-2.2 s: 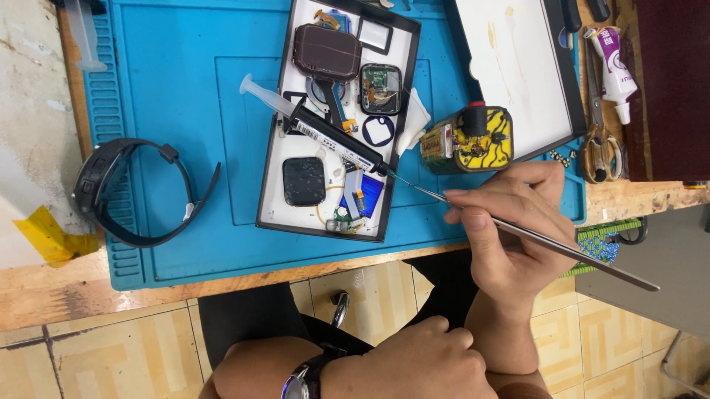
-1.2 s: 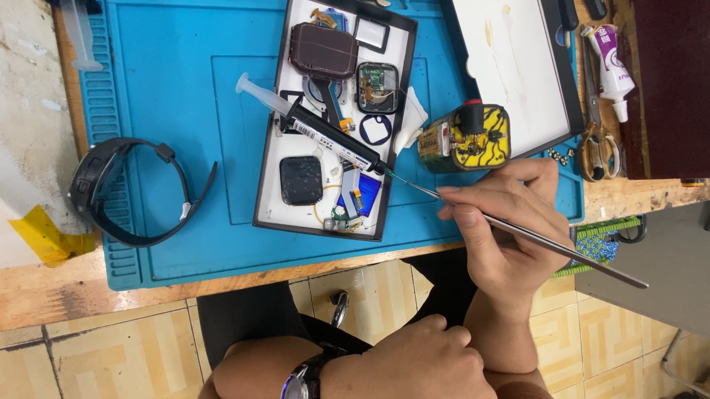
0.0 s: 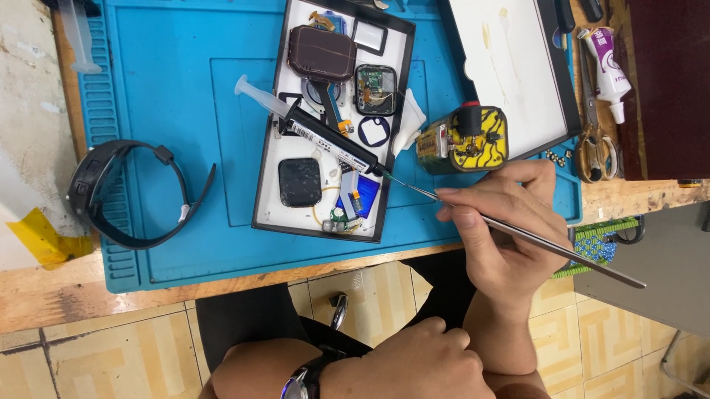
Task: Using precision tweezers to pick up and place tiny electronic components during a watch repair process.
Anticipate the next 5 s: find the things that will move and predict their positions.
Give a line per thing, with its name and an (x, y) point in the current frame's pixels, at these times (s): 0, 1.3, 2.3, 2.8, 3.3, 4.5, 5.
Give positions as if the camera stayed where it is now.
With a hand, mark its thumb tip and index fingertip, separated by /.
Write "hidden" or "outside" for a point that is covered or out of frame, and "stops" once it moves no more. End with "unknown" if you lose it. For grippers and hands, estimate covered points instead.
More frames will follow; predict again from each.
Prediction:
long metal precision tweezers: (525, 234) (575, 227) (624, 238) (617, 236) stops
left hand: outside (469, 387)/outside (484, 233)/(493, 223) (480, 233)/(492, 219) (487, 233)/(495, 215) (489, 224)/(499, 210) (489, 224)/(499, 210)
right hand: (459, 202)/(444, 196) (533, 211)/(497, 207) (574, 224)/(544, 215) (565, 223)/(540, 213) stops

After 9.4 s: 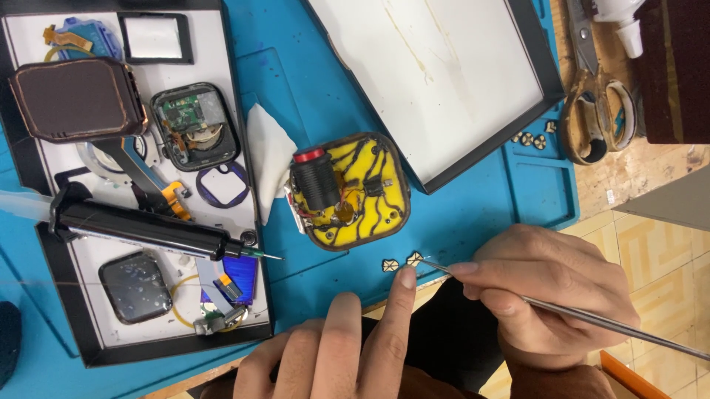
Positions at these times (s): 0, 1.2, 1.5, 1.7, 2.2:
long metal precision tweezers: (580, 316) (580, 320) outside outside hidden
left hand: (386, 298)/(409, 267) (381, 305)/(409, 274) (410, 393)/(403, 378) outside outside
right hand: (487, 287)/(466, 265) (496, 293)/(467, 269) (554, 395)/(498, 349) outside unknown

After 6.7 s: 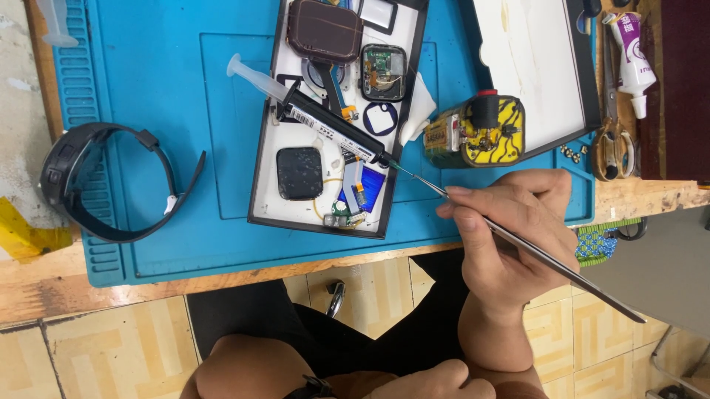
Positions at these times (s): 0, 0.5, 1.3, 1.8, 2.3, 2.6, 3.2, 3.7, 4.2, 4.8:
long metal precision tweezers: (526, 246) (522, 242) (680, 252) (649, 242) (639, 233) (636, 234) (631, 233) stops
right hand: (463, 205)/(455, 193) (456, 201)/(451, 190) (636, 232)/(589, 218) (590, 222)/(563, 219) (582, 217)/(558, 214) (578, 217)/(556, 212) (574, 217)/(552, 213) stops

